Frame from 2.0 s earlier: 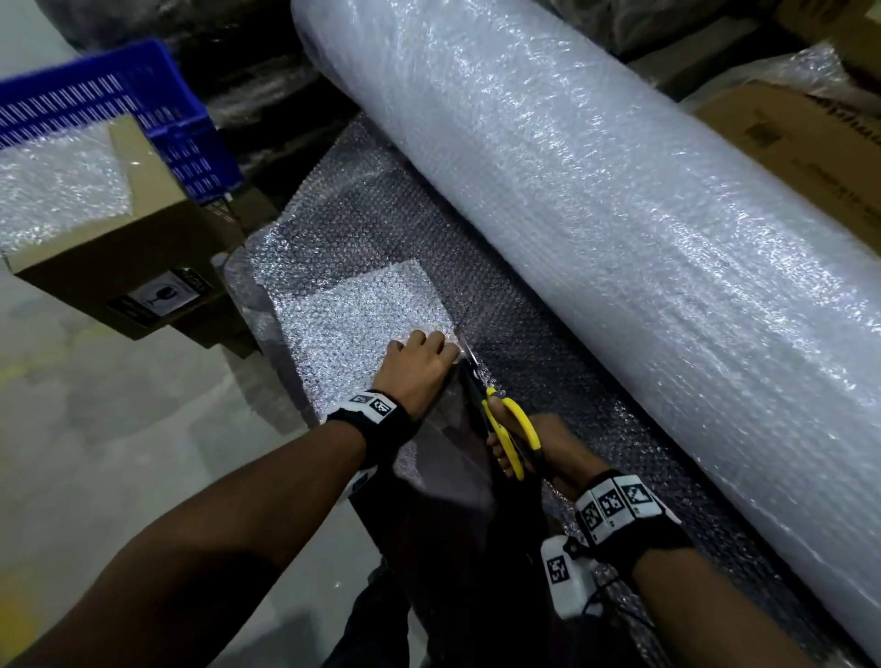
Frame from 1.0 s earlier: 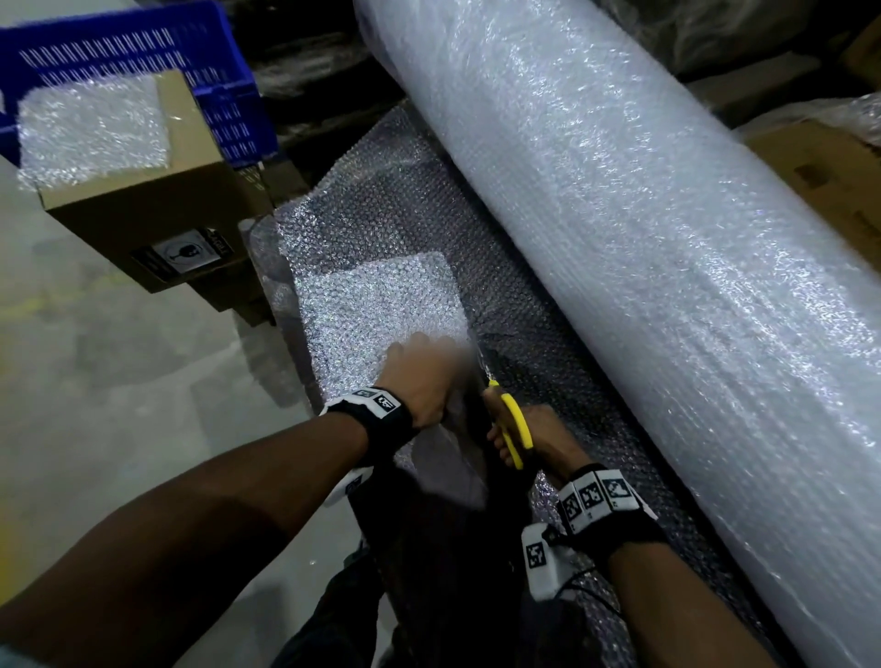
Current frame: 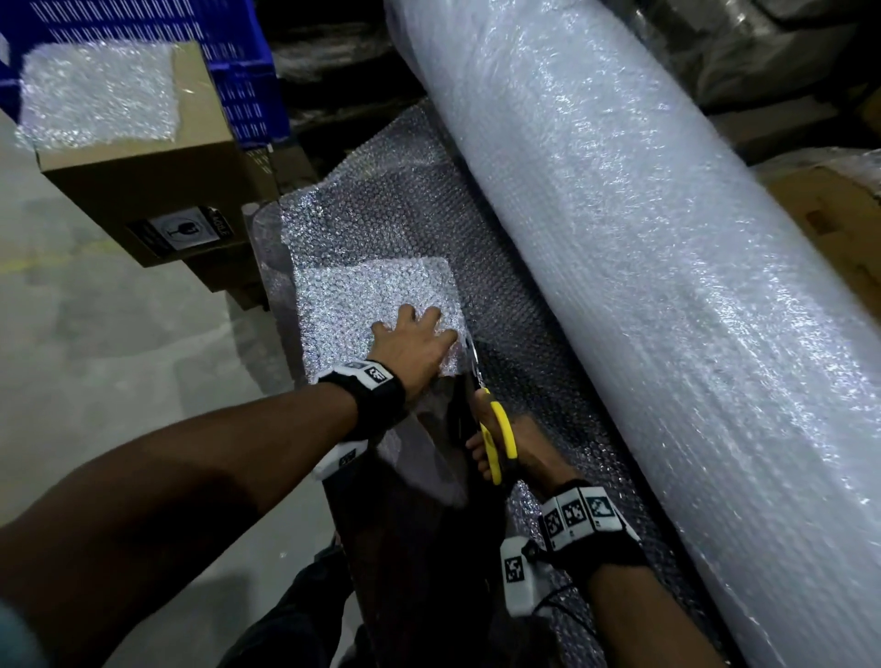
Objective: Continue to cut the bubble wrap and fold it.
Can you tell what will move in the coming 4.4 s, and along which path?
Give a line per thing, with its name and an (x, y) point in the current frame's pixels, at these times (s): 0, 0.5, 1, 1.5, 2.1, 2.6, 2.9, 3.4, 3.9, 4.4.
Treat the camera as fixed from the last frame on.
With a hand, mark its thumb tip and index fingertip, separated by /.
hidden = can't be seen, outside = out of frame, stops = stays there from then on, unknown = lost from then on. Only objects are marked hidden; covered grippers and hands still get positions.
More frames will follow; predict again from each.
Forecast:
yellow-handled scissors: (489, 405) (487, 393) (486, 382) (486, 372) (485, 360) (482, 353) (481, 344) (476, 332) (476, 320) (477, 310)
left hand: (434, 367)/(445, 337) (426, 368)/(445, 336) (424, 350)/(449, 316) (420, 350)/(446, 314) (418, 364)/(439, 309) (421, 364)/(440, 307) (422, 362)/(438, 305) (426, 365)/(439, 304) stops
right hand: (471, 392)/(468, 450) (466, 377)/(475, 432) (465, 368)/(471, 428) (466, 349)/(472, 406) (460, 340)/(472, 392) (464, 325)/(468, 385) (459, 317)/(469, 366) (458, 303)/(462, 359) (453, 299)/(465, 340) (450, 290)/(466, 328)

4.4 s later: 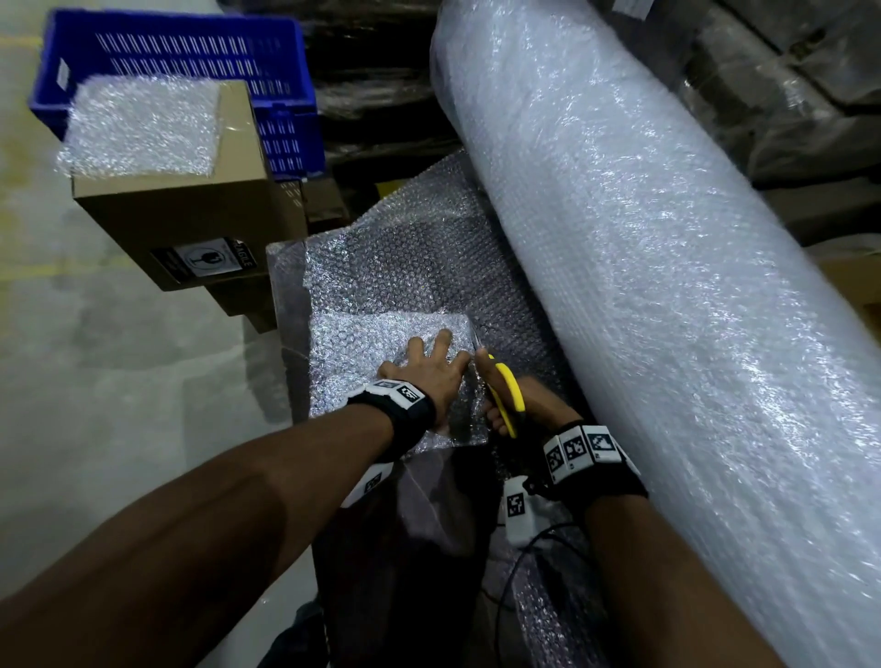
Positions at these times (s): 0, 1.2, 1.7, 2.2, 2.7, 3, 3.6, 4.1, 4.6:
yellow-handled scissors: (500, 380) (491, 367) (497, 382) (516, 461) (352, 463) (322, 401) (264, 370) (198, 310) (199, 289)
left hand: (435, 433)/(462, 360) (440, 429)/(465, 353) (437, 415)/(469, 353) (444, 417)/(462, 366) (335, 351)/(354, 323) (295, 319)/(341, 291) (271, 292)/(311, 292) (313, 274)/(333, 280) (312, 268)/(336, 273)
right hand: (472, 356)/(486, 400) (468, 333)/(483, 379) (476, 402)/(489, 425) (488, 450)/(489, 517) (319, 456)/(306, 474) (303, 373)/(286, 414) (253, 337)/(252, 379) (187, 295)/(170, 309) (199, 274)/(184, 292)

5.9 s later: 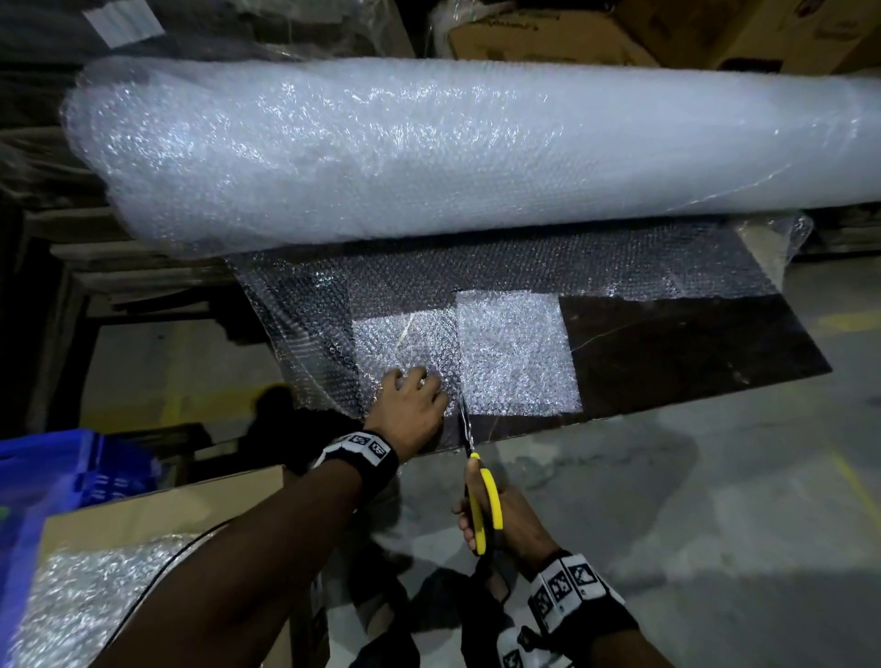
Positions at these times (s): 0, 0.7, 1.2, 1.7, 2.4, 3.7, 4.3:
yellow-handled scissors: (476, 475) (476, 476) (474, 456) (475, 445) (476, 431) (481, 414) (481, 400)
left hand: (428, 420)/(425, 402) (423, 417)/(427, 400) (424, 428)/(433, 403) (438, 414)/(444, 391) (437, 419)/(444, 398) (444, 431)/(442, 406) (453, 430)/(449, 400)
right hand: (464, 460)/(458, 511) (454, 458)/(449, 514) (457, 439)/(451, 493) (459, 427)/(454, 487) (460, 412)/(465, 471) (462, 388)/(464, 444) (460, 379)/(468, 436)

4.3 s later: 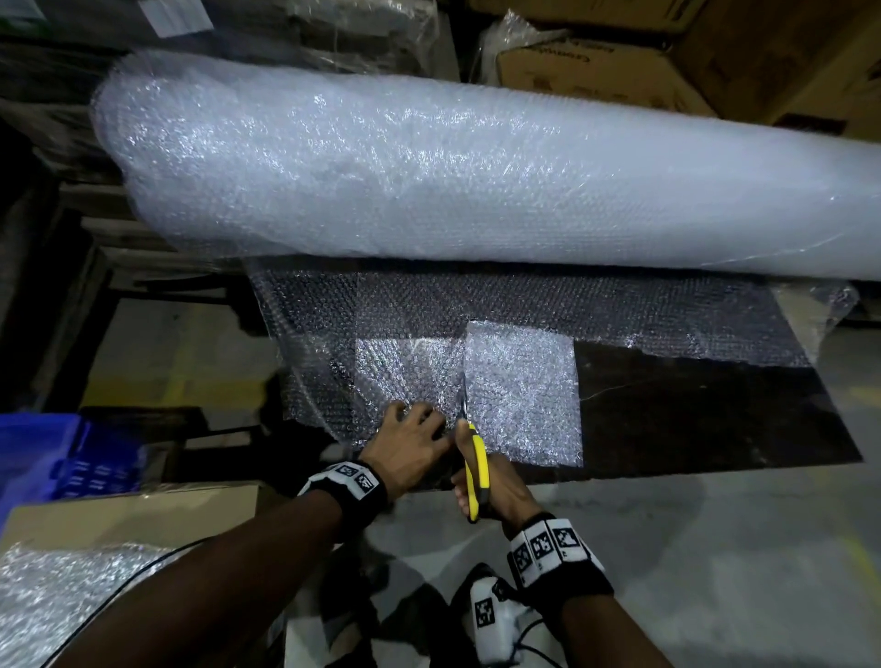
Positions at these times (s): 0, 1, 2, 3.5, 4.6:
yellow-handled scissors: (474, 448) (472, 428) (476, 411) (475, 390) (475, 373)
left hand: (442, 470)/(442, 437) (432, 470)/(438, 443) (425, 474)/(430, 446) (442, 494)/(456, 454) (442, 489)/(461, 446)
right hand: (455, 422)/(454, 483) (454, 401)/(453, 460) (461, 377)/(456, 440) (458, 359)/(462, 420) (460, 336)/(454, 392)

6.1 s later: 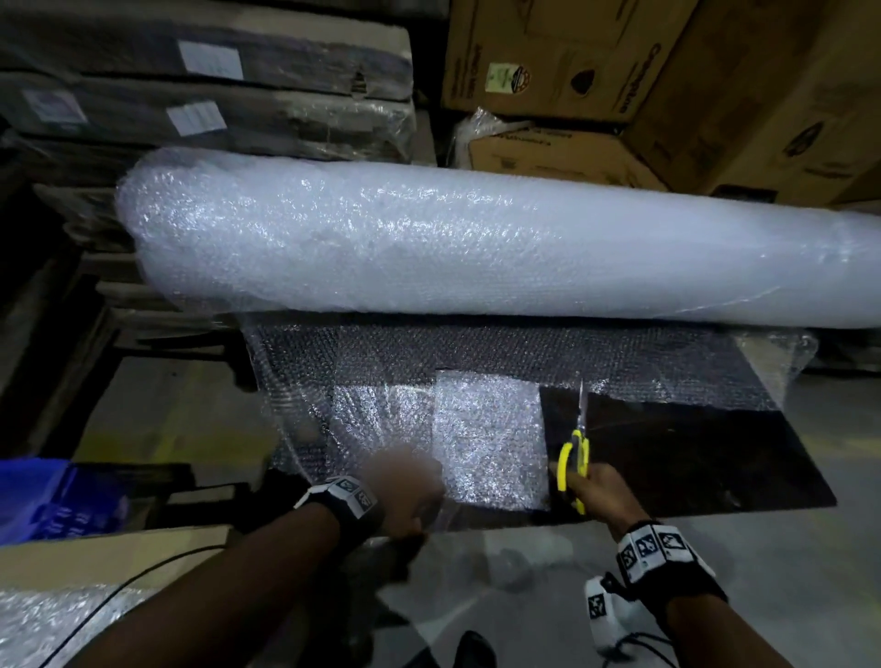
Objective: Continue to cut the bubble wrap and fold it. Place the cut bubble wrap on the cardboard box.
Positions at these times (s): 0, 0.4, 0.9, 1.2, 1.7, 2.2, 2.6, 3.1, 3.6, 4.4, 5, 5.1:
yellow-handled scissors: (578, 443) (612, 459) (602, 468) stops
folded square of bubble wrap: (490, 439) (490, 439) (490, 439) (490, 439) (491, 439) (489, 438) (490, 439) (491, 440) (497, 437) (499, 445) (518, 424) (522, 406)
left hand: (423, 518)/(439, 482) (483, 514)/(477, 487) (501, 516)/(497, 464) (494, 500)/(489, 450) (491, 496)/(488, 451) (486, 497)/(488, 451) (483, 493)/(484, 452) (477, 492)/(481, 455) (481, 477)/(480, 443) (418, 417)/(436, 367) (420, 422)/(424, 393) (421, 433)/(426, 410)
right hand: (557, 473)/(567, 502) (599, 490)/(622, 497) (610, 496)/(621, 483) (575, 467)/(576, 479) (539, 452)/(556, 471) (534, 445)/(536, 459) (532, 449)/(548, 469) (524, 450)/(545, 469) (538, 450)/(544, 464) (541, 452)/(551, 465) (561, 425)/(568, 426) (565, 409)/(571, 408)

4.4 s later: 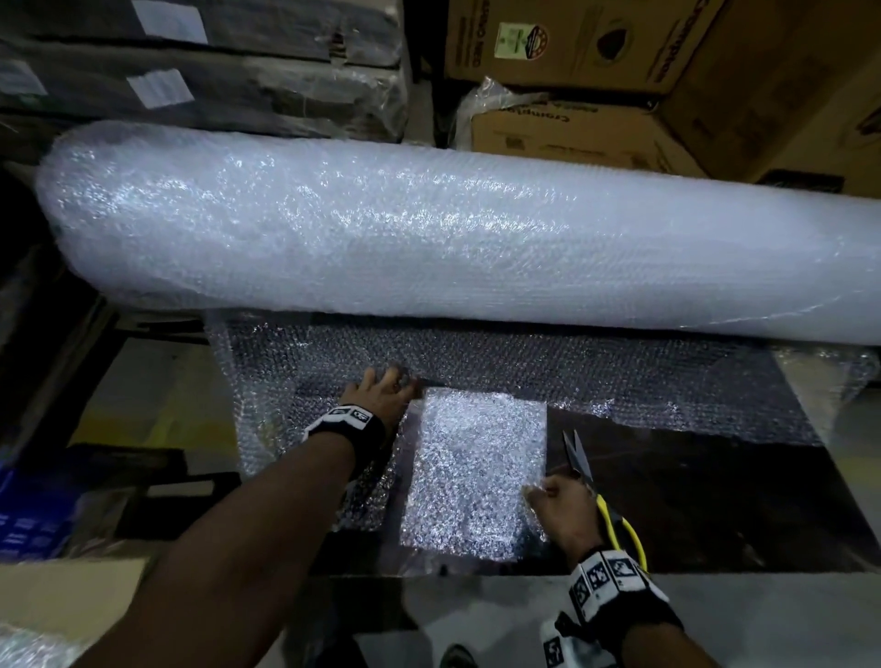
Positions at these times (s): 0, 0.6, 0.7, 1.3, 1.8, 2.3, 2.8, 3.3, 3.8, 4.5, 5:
folded square of bubble wrap: (476, 472) (495, 455) (499, 437) (419, 439) (328, 435) (346, 433) (333, 441) (338, 441) (334, 443) (330, 442) (320, 439)
left hand: (386, 434)/(412, 377) (384, 443)/(392, 409) (382, 458)/(390, 430) (348, 426)/(353, 435) (280, 458)/(270, 455) (291, 442)/(277, 450) (276, 443)/(254, 458) (278, 453)/(262, 464) (275, 454)/(254, 473) (358, 458)/(349, 420) (410, 435)/(388, 388)
right hand: (523, 486)/(532, 505) (544, 462)/(552, 464) (547, 447)/(554, 447) (518, 425)/(493, 405) (378, 440)/(369, 456) (396, 467)/(402, 459) (390, 465)/(393, 455) (396, 476)/(400, 470) (392, 476)/(395, 472) (427, 418)/(430, 418) (486, 274)/(485, 172)

